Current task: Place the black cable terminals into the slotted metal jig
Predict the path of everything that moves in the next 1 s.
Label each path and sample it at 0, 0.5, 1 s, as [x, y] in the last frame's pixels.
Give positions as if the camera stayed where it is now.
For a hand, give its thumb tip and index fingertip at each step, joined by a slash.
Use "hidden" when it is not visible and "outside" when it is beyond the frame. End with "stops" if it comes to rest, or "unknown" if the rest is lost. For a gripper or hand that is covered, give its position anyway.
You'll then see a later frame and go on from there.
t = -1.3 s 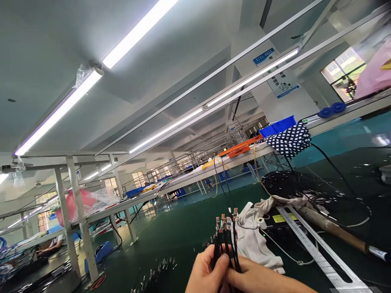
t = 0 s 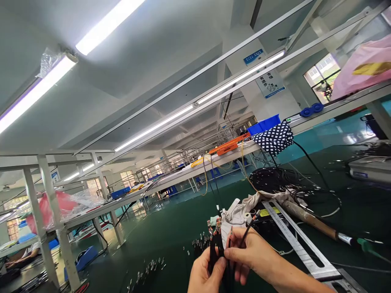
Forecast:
left hand: [228, 255]/[228, 261] [228, 254]/[230, 260] [228, 254]/[230, 249]
right hand: [222, 251]/[227, 250] [224, 243]/[227, 241] outside/[222, 279]

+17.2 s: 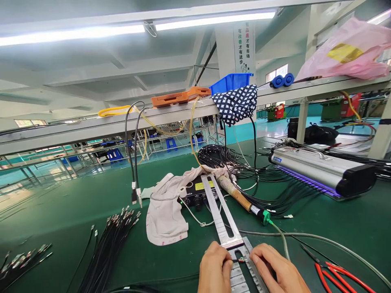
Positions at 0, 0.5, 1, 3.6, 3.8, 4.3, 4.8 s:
bundle of black cables with metal terminals: [192, 283] [186, 286] [176, 290] [188, 285] outside outside outside
left hand: [224, 264]/[233, 267] [215, 268]/[224, 267] [216, 266]/[226, 270] [214, 275]/[227, 271] [217, 271]/[229, 273] [225, 283]/[231, 271] outside

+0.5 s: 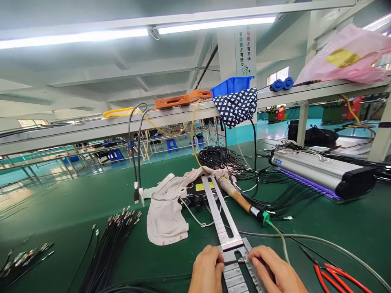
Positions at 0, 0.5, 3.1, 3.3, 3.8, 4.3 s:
bundle of black cables with metal terminals: [186, 285] [176, 288] [189, 284] [180, 292] outside outside
left hand: [215, 267]/[224, 267] [216, 266]/[226, 270] [214, 274]/[227, 271] [217, 271]/[229, 273] [225, 283]/[230, 271] outside

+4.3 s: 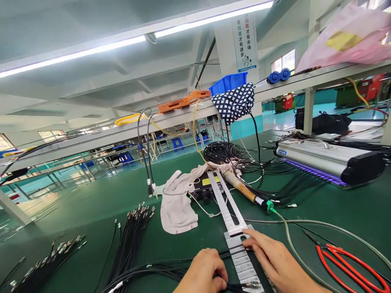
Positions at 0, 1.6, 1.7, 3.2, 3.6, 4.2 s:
bundle of black cables with metal terminals: [186, 271] hidden [197, 263] [196, 263] [201, 263] [204, 263]
right hand: [254, 242]/[241, 231] [259, 226]/[255, 231] [259, 228]/[255, 233] [258, 226]/[255, 228] [255, 229]/[253, 231] [256, 229]/[253, 231]

